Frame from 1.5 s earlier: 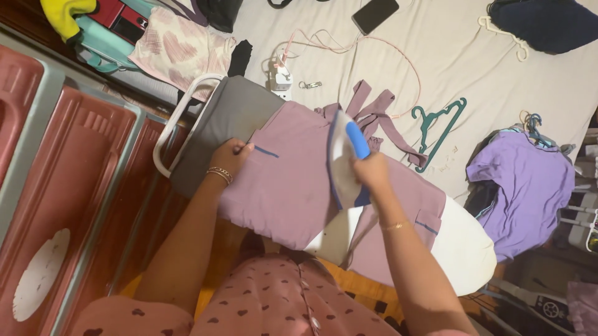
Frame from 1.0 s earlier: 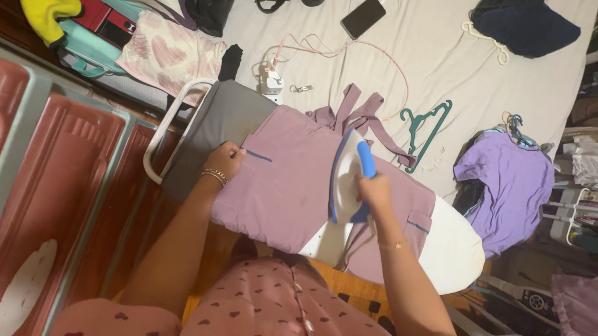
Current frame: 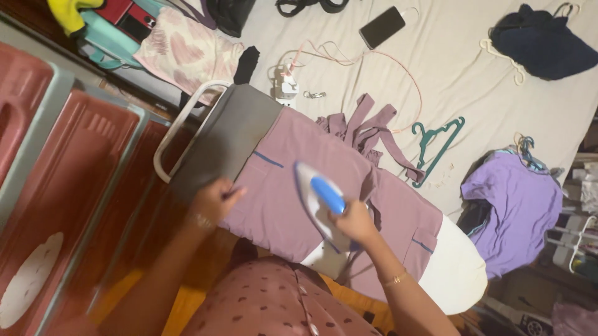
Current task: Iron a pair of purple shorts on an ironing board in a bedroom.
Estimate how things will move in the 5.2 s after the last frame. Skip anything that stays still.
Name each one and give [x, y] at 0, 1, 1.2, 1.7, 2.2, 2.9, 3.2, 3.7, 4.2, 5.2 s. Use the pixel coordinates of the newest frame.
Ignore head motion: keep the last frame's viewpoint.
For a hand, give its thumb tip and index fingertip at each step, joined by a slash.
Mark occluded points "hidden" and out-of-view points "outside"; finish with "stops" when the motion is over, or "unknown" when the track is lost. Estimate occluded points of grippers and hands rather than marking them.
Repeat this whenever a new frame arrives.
blue and white clothes iron: [324, 204] [267, 225] [282, 199] [343, 207] [301, 239] [309, 225] [318, 171] [358, 185] [339, 201] [276, 186]
mauve purple shorts with blue pocket trim: [332, 182] [321, 184] [324, 185] [309, 188] [322, 190] [325, 177] [319, 190] [323, 178] [318, 180] [324, 177]
left hand: [244, 190]/[229, 189] [214, 217]/[208, 216] [215, 217]/[209, 215] [225, 211]/[209, 211] [233, 212]/[206, 211] [230, 207]/[204, 205] [231, 207]/[205, 205] [227, 203]/[203, 203] [227, 203]/[204, 202] [225, 210]/[206, 204]
right hand: [330, 216]/[332, 209] [270, 239]/[270, 223] [289, 207]/[296, 198] [347, 213]/[352, 213] [314, 252]/[314, 236] [318, 236]/[324, 225] [322, 176]/[326, 173] [361, 183]/[361, 190] [341, 213]/[344, 213] [283, 205]/[284, 197]

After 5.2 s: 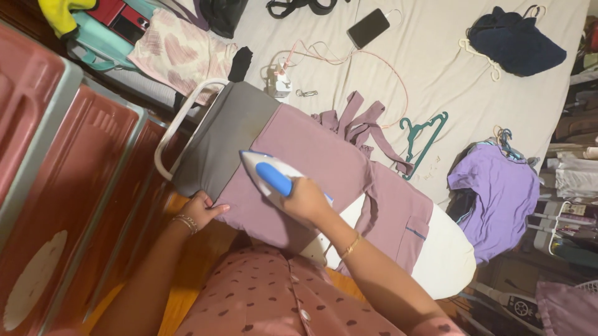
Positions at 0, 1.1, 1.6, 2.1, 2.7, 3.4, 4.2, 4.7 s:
blue and white clothes iron: [278, 181] [348, 172] [331, 200] [295, 205] [251, 197] [316, 139] [495, 295] [472, 282]
mauve purple shorts with blue pocket trim: [322, 173] [319, 179] [335, 179] [326, 177] [323, 180] [317, 190] [340, 192] [343, 194]
left hand: [226, 211]/[207, 207] [224, 209]/[205, 205] [220, 207]/[202, 204] [215, 211]/[207, 205] [213, 216]/[209, 208] [214, 215]/[209, 207] [248, 184]/[232, 182] [282, 155]/[257, 148]
right hand: [287, 199]/[287, 192] [352, 178]/[352, 186] [330, 210]/[338, 209] [304, 224]/[299, 206] [250, 215]/[261, 205] [324, 141]/[328, 143] [469, 278]/[481, 286] [442, 268]/[451, 273]

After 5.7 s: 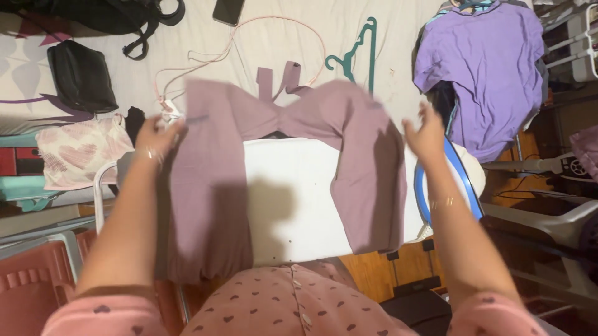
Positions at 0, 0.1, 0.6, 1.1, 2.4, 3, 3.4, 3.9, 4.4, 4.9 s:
mauve purple shorts with blue pocket trim: [280, 126] [276, 129] [235, 160] [235, 171] [296, 170] [291, 155] [293, 150] [282, 162] [281, 178] [280, 184]
left hand: [182, 123]/[162, 121] [188, 163]/[168, 163] [184, 229]/[195, 218] [185, 246]/[216, 231] [247, 255]/[252, 250] [219, 64]/[216, 69] [244, 122]/[240, 129] [233, 163]/[226, 158] [224, 203]/[231, 205] [236, 264]/[235, 261]
right hand: [402, 123]/[418, 108] [374, 160]/[381, 150] [243, 184]/[233, 199] [267, 169]/[252, 170] [305, 259]/[296, 262] [299, 291]/[296, 286] [281, 294]/[279, 287] [309, 229]/[313, 237] [317, 199]/[318, 206] [305, 261]/[314, 267]

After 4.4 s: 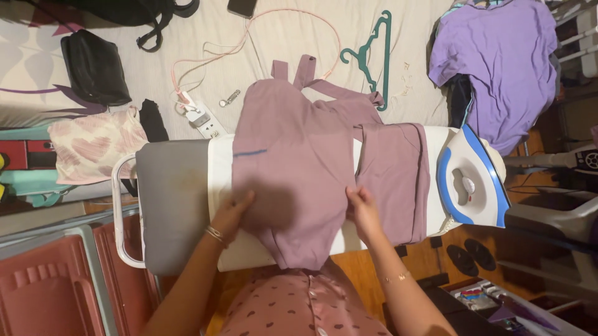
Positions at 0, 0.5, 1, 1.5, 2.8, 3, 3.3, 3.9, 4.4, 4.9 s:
blue and white clothes iron: [470, 181] [470, 181] [470, 181] [470, 181] [448, 252] [351, 238] [318, 210] [313, 244] [287, 229] [333, 182]
mauve purple shorts with blue pocket trim: [313, 168] [309, 174] [309, 161] [314, 157] [320, 186] [315, 189] [304, 185] [299, 183] [297, 178] [298, 190]
left hand: [252, 195]/[257, 196] [263, 256]/[259, 253] [234, 103]/[235, 106] [239, 110]/[224, 96] [339, 259]/[333, 257] [275, 258]/[261, 257] [261, 251]/[251, 253] [256, 253]/[253, 256] [261, 250]/[250, 255] [259, 241]/[243, 241]
right hand: [345, 190]/[346, 197] [331, 252]/[341, 258] [360, 123]/[362, 129] [367, 117]/[377, 108] [447, 257]/[450, 253] [357, 234]/[370, 237] [313, 218]/[330, 210] [318, 265]/[323, 239] [282, 233]/[300, 219] [327, 178]/[346, 186]

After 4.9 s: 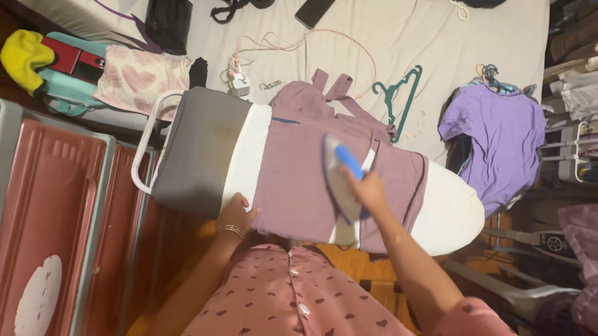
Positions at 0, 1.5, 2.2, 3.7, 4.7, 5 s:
blue and white clothes iron: [344, 177] [309, 224] [324, 232] [340, 206] [319, 175] [334, 203]
mauve purple shorts with blue pocket trim: [318, 168] [330, 160] [330, 160] [339, 155] [342, 154] [336, 146]
left hand: [258, 210]/[243, 205] [243, 194]/[240, 188] [270, 174]/[264, 150] [266, 151]/[263, 153] [278, 116]/[269, 126] [261, 105]/[257, 106]
right hand: [342, 171]/[353, 185] [302, 240]/[315, 227] [317, 243]/[327, 244] [331, 207]/[333, 211] [309, 174]/[312, 184] [327, 208]/[330, 212]

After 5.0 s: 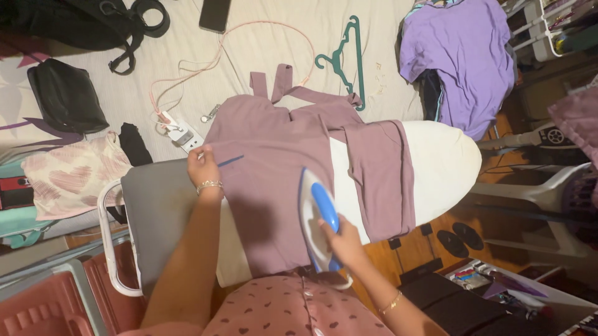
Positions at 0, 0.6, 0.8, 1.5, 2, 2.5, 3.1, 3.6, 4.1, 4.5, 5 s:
blue and white clothes iron: [320, 219] [276, 154] [308, 179] [460, 167] [457, 172] [457, 172] [453, 171] [403, 194] [322, 174] [277, 201] [301, 228]
mauve purple shorts with blue pocket trim: [299, 159] [298, 157] [282, 159] [311, 169] [316, 170] [305, 174] [314, 180] [299, 177] [285, 177] [294, 167] [301, 172]
left hand: [210, 145]/[207, 146] [227, 161]/[211, 136] [225, 161]/[208, 135] [254, 209]/[248, 207] [253, 182]/[249, 185] [269, 266]/[263, 265] [233, 185]/[229, 189] [234, 187]/[223, 192] [226, 189]/[220, 191] stops
right hand: [317, 224]/[322, 223] [277, 149]/[285, 160] [308, 175]/[316, 184] [423, 174]/[444, 169] [349, 196]/[357, 200] [344, 253]/[352, 253] [422, 178]/[438, 172] [411, 190]/[413, 208] [319, 162]/[338, 180] [279, 194]/[302, 200] [295, 230]/[313, 224]

